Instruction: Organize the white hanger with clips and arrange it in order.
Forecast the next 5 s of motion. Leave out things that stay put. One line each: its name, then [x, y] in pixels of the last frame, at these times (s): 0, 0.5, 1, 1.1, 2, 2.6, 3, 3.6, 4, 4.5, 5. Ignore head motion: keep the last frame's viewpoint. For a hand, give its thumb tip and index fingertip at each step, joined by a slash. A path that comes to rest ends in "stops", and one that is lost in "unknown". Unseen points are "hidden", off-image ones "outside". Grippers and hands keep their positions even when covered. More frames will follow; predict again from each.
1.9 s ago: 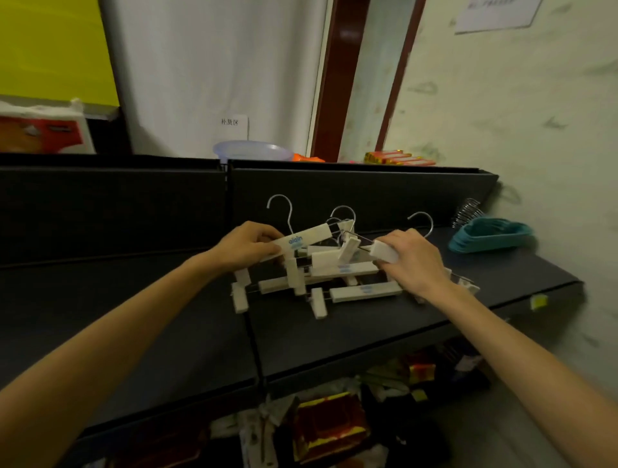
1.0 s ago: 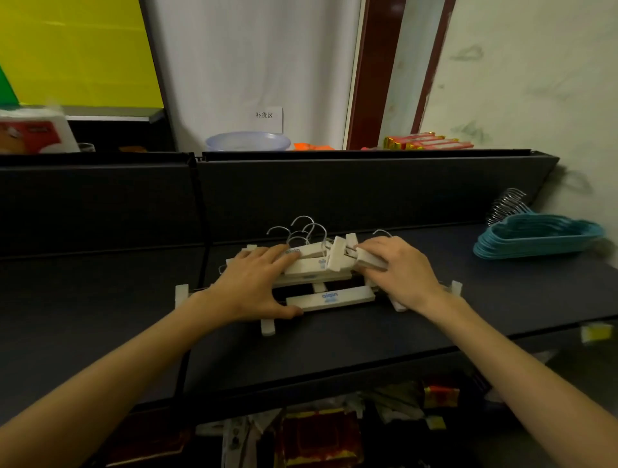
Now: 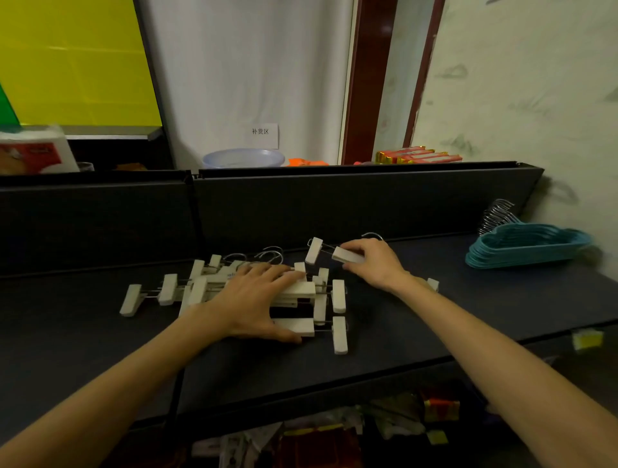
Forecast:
white clip hanger: [367, 262] [362, 265] [355, 256] [354, 251] [365, 239] [368, 251] [368, 251] [368, 251] [368, 251] [368, 251] [385, 248]
white clip hanger: [270, 288] [271, 294] [271, 294] [271, 294] [271, 294] [271, 294] [268, 292] [302, 257] [392, 247] [379, 263] [383, 263]
left hand: [301, 335]/[303, 268] [312, 252]/[310, 239] [313, 257]/[325, 239] [310, 253]/[325, 238] [328, 245]/[335, 235] [304, 243]/[306, 231] [253, 264]/[251, 257] [229, 267]/[230, 256] [339, 251]/[333, 244] [343, 269]/[325, 253] [354, 268]/[338, 239]
right hand: [344, 265]/[340, 246] [398, 256]/[398, 239] [404, 270]/[401, 258] [402, 263]/[397, 246] [403, 239]/[402, 227] [392, 233]/[390, 225] [325, 301]/[329, 285] [365, 251]/[363, 239] [441, 245]/[436, 238] [429, 257]/[423, 252] [439, 257]/[433, 247]

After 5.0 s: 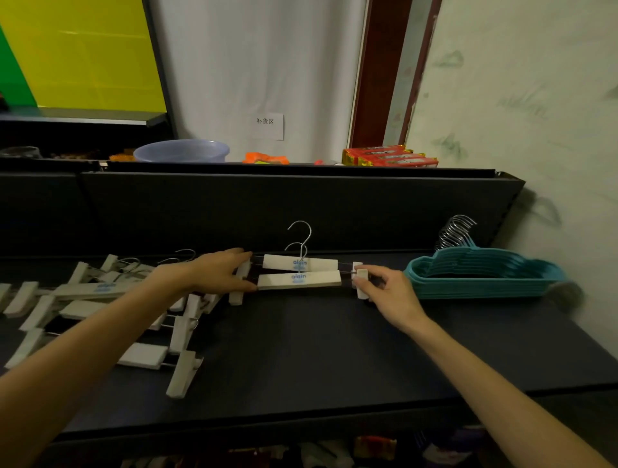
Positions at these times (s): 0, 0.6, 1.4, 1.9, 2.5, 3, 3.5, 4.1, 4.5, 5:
white clip hanger: [299, 280] [303, 277] [315, 284] [302, 288] [306, 292] [305, 281] stops
white clip hanger: [111, 314] [111, 314] [111, 314] [111, 314] [111, 314] [111, 314] [111, 314] [111, 314] [96, 319] [116, 301]
left hand: [256, 284]/[253, 247] [272, 283]/[256, 247] [241, 256]/[243, 254] [255, 272]/[257, 254] [245, 303]/[265, 284] [246, 290]/[263, 272] [246, 280]/[253, 263] [91, 284]/[94, 270] [62, 315]/[69, 290] [68, 279]/[83, 268]
right hand: [356, 280]/[356, 267] [360, 278]/[360, 268] [377, 298]/[376, 286] [358, 298]/[361, 286] [365, 300]/[356, 288] [360, 287]/[360, 269] [358, 279]/[367, 260] [159, 333]/[183, 303] [167, 321]/[176, 313] [191, 284]/[198, 280]

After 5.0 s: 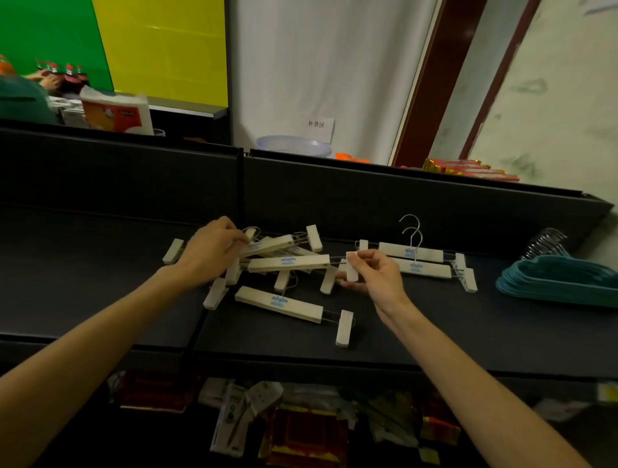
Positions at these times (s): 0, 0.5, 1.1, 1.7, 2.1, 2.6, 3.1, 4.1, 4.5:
white clip hanger: [288, 262] [297, 263] [389, 252] [439, 271] [430, 281] [423, 281] stops
white clip hanger: [256, 247] [254, 237] [324, 220] [375, 256] [375, 263] [369, 262] [371, 264] [367, 257] [397, 257]
left hand: [244, 241]/[248, 235] [256, 239]/[263, 219] [350, 236]/[341, 211] [386, 274]/[390, 261] [386, 277]/[388, 263] [379, 276]/[384, 266] [382, 278]/[382, 269] [379, 274]/[376, 262] [413, 275]/[413, 252]
right hand: [351, 256]/[350, 255] [361, 258]/[359, 254] [463, 264]/[458, 260] [508, 278]/[501, 274] [492, 287]/[481, 280] [481, 286]/[474, 281] [481, 287]/[473, 276] [477, 284]/[473, 273] [489, 271]/[486, 257]

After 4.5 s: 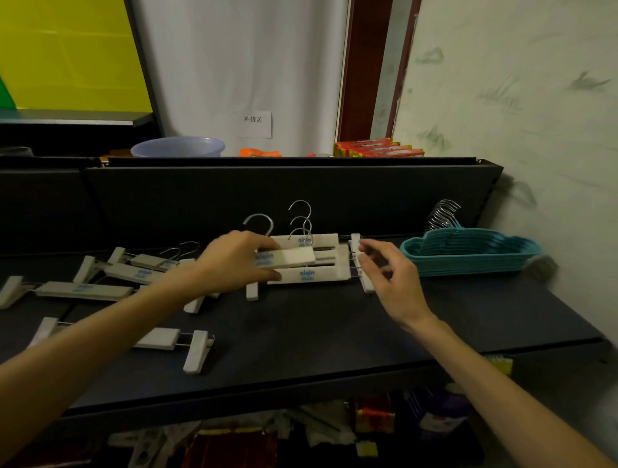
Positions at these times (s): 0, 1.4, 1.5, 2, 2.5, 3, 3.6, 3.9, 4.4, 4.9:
white clip hanger: [267, 259] [309, 298] stops
white clip hanger: [126, 336] [126, 336] [126, 336] [126, 336] [126, 336] [119, 338] [127, 323] [127, 316] [232, 305] [321, 315]
left hand: [281, 276]/[284, 250] [255, 300]/[262, 295] [255, 300]/[262, 295] [258, 292]/[261, 276] [138, 294]/[146, 283] [61, 351]/[75, 322] [66, 326]/[82, 321] [110, 302]/[124, 285] [171, 308]/[186, 294] [249, 322]/[261, 309]
right hand: [359, 260]/[359, 243] [380, 299]/[372, 286] [380, 296]/[371, 283] [374, 290]/[366, 275] [202, 333]/[210, 316] [181, 336]/[185, 324] [182, 292]/[187, 295] [191, 284]/[190, 283] [300, 293]/[303, 281] [386, 310]/[381, 300]

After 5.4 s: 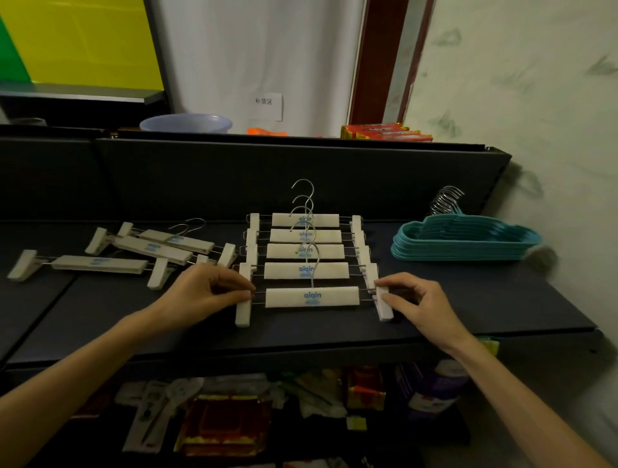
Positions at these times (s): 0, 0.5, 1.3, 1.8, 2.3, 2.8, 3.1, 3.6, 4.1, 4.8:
white clip hanger: [153, 249] [153, 249] [153, 249] [153, 249] [146, 251] [142, 246] [150, 219] [254, 188] [306, 214] [310, 235]
white clip hanger: [99, 263] [99, 263] [99, 263] [99, 263] [94, 269] [85, 274] stops
left hand: [245, 296]/[255, 288] [244, 292]/[249, 284] [248, 292]/[247, 288] [197, 262]/[198, 255] [89, 279]/[105, 255] [95, 264]/[101, 253] [45, 200]/[56, 209] [162, 180]/[170, 156] [233, 206]/[243, 200] [244, 230]/[252, 227]
right hand: [382, 297]/[375, 284] [379, 297]/[372, 284] [308, 274]/[314, 244] [282, 246]/[280, 224] [186, 277]/[191, 244] [181, 239]/[185, 235] [198, 220]/[199, 218] [318, 196]/[319, 185] [365, 226]/[362, 208] [366, 235]/[360, 228]

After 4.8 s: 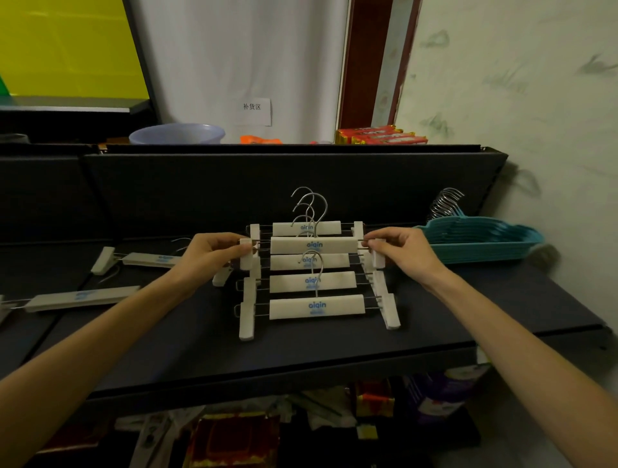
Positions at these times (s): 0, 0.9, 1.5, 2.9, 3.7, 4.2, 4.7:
white clip hanger: [314, 245] [316, 252] [318, 270] [315, 278] [310, 291] [312, 288] [314, 277]
left hand: [247, 244]/[255, 241] [247, 256]/[253, 249] [266, 283]/[265, 251] [285, 312]/[282, 259] [257, 324]/[245, 262] [261, 320]/[250, 267] [266, 315]/[258, 263]
right hand: [372, 243]/[365, 236] [375, 246]/[368, 240] [377, 263]/[371, 257] [373, 298]/[375, 261] [350, 287]/[370, 255] [381, 313]/[391, 274] [379, 299]/[389, 262]

